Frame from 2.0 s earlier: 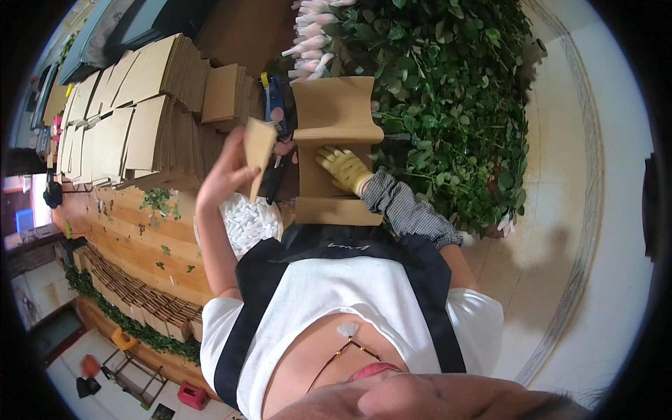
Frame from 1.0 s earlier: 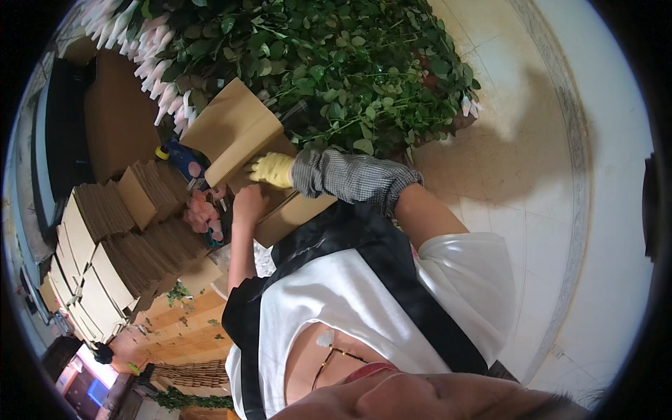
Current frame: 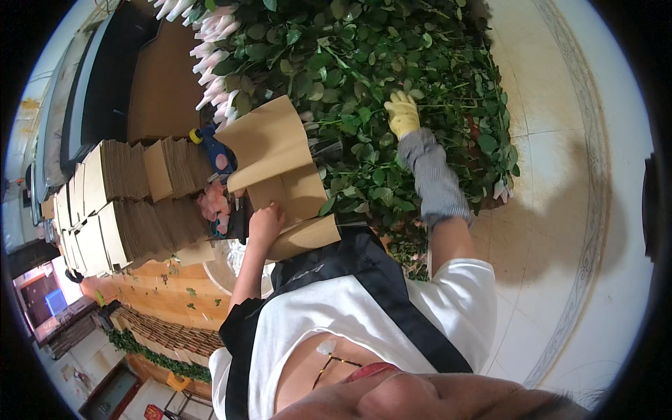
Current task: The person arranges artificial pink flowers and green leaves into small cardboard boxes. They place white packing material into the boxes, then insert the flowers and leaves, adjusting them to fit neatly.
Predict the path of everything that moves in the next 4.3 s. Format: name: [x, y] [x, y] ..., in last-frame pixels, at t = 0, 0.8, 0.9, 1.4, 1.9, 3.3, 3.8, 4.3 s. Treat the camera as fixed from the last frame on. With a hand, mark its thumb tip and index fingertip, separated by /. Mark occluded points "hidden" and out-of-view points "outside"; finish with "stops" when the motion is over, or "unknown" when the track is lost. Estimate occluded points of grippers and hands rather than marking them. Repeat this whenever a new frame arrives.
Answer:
pink rose with leafy stem: [357, 115] [406, 139] [389, 148] [345, 187] [344, 204] stops
pink rose with leafy stem: [352, 76] [398, 93] [385, 115] [320, 162] [336, 188] [342, 197] stops
pink rose with leafy stem: hidden hidden hidden [410, 115] [410, 115] [418, 115] [421, 111] [424, 113]
left hand: [283, 214]/[276, 210] [292, 214]/[283, 206] [292, 215]/[281, 203] [288, 203]/[283, 185] [282, 201]/[279, 191] [281, 224]/[280, 204] [285, 218]/[287, 202] [288, 217]/[288, 200]
right hand: [392, 109]/[388, 102] [455, 133]/[458, 120] [439, 151]/[439, 136] [359, 183]/[359, 170] [405, 183]/[399, 176] [434, 113]/[432, 110] [434, 99]/[429, 82] [456, 92]/[453, 79]

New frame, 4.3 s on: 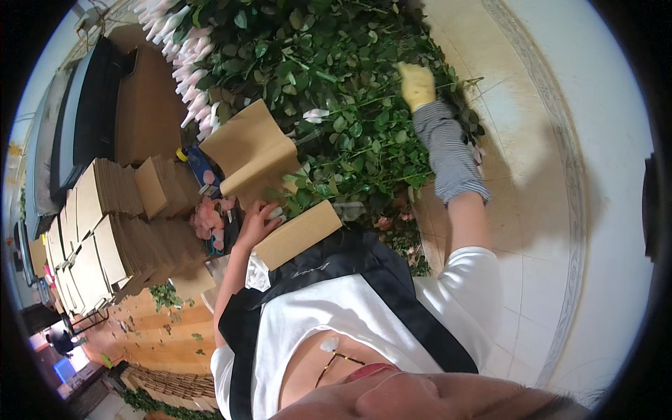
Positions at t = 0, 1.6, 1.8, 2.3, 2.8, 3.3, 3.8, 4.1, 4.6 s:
pink rose with leafy stem: [383, 97] [321, 178] [321, 178] [321, 178] [321, 178] [321, 178] [321, 178] hidden hidden
pink rose with leafy stem: hidden [311, 104] [313, 100] [378, 66] [312, 177] [314, 169] [314, 169] hidden hidden
pink rose with leafy stem: hidden [362, 116] [362, 116] [362, 116] [362, 116] [362, 116] [361, 89] [303, 165] [305, 176]
left hand: [278, 221]/[276, 204] [268, 221]/[256, 199] [268, 224]/[259, 201] [276, 220]/[261, 196] [276, 218]/[263, 205] stops
right hand: [407, 73]/[402, 63] [356, 100]/[356, 89] [353, 100]/[350, 96] [407, 74]/[404, 62] [338, 174]/[340, 177] [346, 146]/[341, 134] [404, 97]/[398, 89] [333, 160]/[327, 152] [330, 173]/[325, 169]

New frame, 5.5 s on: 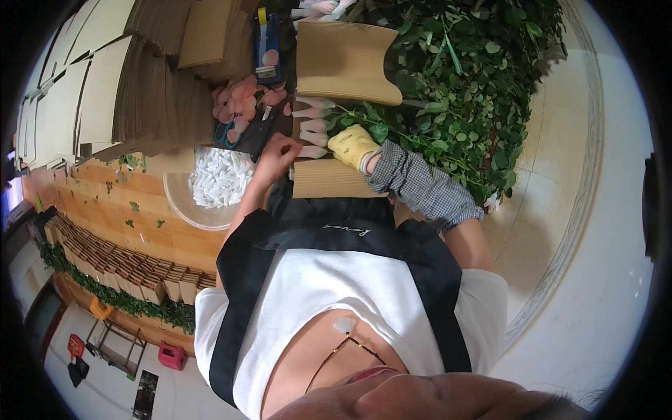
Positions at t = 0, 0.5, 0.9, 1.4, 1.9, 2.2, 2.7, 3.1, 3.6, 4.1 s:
white mesh bud sleeves: [313, 142] [300, 140] [256, 141] [268, 121] [274, 116] [309, 113] [196, 200] hidden hidden hidden
left hand: [294, 147]/[292, 147] [307, 139]/[296, 138] [253, 132]/[253, 133] [266, 120]/[265, 121] [274, 116]/[270, 115] [310, 112]/[304, 112] [209, 198]/[192, 192] [319, 147]/[318, 134] [320, 150]/[322, 145] [288, 137]/[287, 135]
right hand: [338, 149]/[341, 151] [339, 144]/[343, 144] [335, 145]/[336, 138] [338, 131]/[340, 129] [337, 112]/[343, 116] [337, 114]/[345, 116] [339, 136]/[335, 120] [333, 146]/[338, 137] stops

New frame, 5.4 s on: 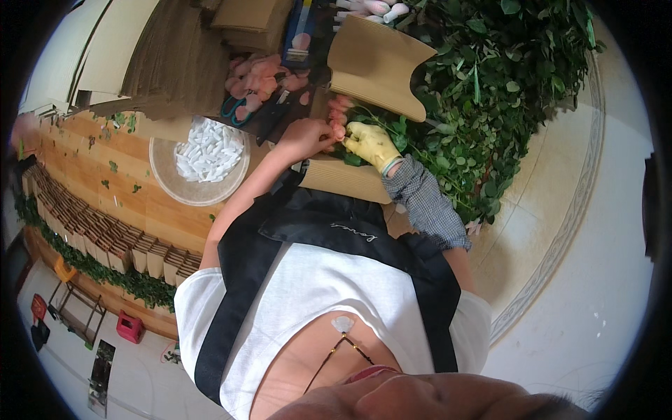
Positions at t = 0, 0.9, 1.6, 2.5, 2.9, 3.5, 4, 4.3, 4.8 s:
large corrugated cardboard wrapper: [374, 99] [374, 99] [374, 99] [374, 99] [374, 99] [374, 99] [376, 87] [383, 142] [355, 149]
small cardboard insert: [245, 14] [245, 14] [245, 14] [245, 14] [245, 14] [245, 14] [245, 14] [245, 14] outside
left hand: [335, 142]/[331, 137] [323, 123]/[324, 119] [307, 123]/[307, 118] [342, 155]/[332, 154] [354, 147]/[345, 141] [357, 153]/[347, 147] [355, 149]/[344, 138] [359, 148]/[350, 136] [263, 9]/[240, 12]
right hand: [342, 141]/[350, 135] [338, 141]/[348, 136] [332, 149]/[340, 141] [344, 126]/[349, 117] [346, 125]/[347, 117] [353, 117]/[349, 105] [432, 96]/[435, 82] [426, 131]/[408, 107] [340, 143]/[339, 107]

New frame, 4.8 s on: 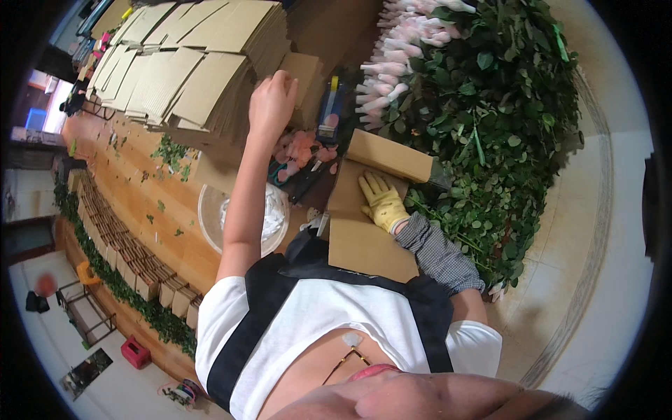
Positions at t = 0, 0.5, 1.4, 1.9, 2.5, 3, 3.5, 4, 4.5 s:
large corrugated cardboard wrapper: [373, 210] [390, 173] stops
small cardboard insert: [299, 77] [326, 80] [365, 176] stops
pink rose with leafy stem: hidden hidden hidden hidden [435, 162] [448, 193] [404, 217] stops
left hand: [301, 92]/[286, 93] [333, 113]/[305, 76] [351, 222]/[357, 225] [359, 194]/[347, 191] [347, 205]/[342, 199] [358, 192]/[358, 181] [351, 200]/[359, 192] [345, 190]/[348, 183] [345, 187]/[349, 179]
right hand: [363, 209]/[363, 178] [362, 207]/[362, 176] [352, 211]/[358, 177] [350, 196]/[354, 175] [452, 180]/[453, 177] [467, 209]/[466, 196] [407, 222]/[408, 216] [523, 63]/[534, 49] [510, 50]/[505, 51]

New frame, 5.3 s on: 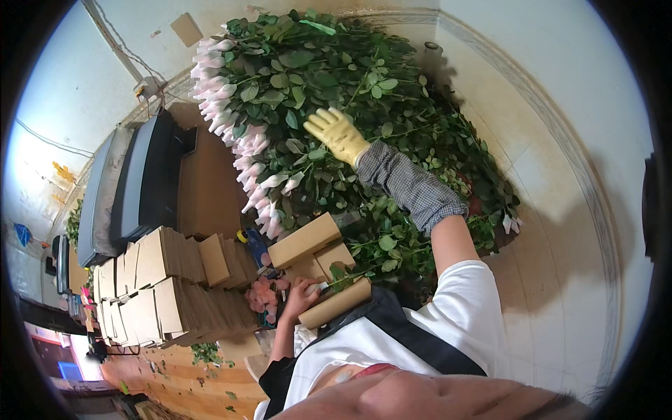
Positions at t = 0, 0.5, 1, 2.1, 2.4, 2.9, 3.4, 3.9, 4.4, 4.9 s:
pink rose with leafy stem: [313, 118] [313, 153] [372, 219] [363, 255] [359, 249] [363, 267] [369, 258] [365, 258] [363, 253] [361, 259]
right hand: [322, 134]/[307, 119] [341, 132]/[328, 129] [389, 186]/[380, 179] [391, 250]/[379, 246] [394, 248]/[376, 242] [395, 265]/[382, 258] [377, 263]/[372, 254] [385, 258]/[375, 253] [379, 249]/[374, 238] [355, 159]/[352, 159]

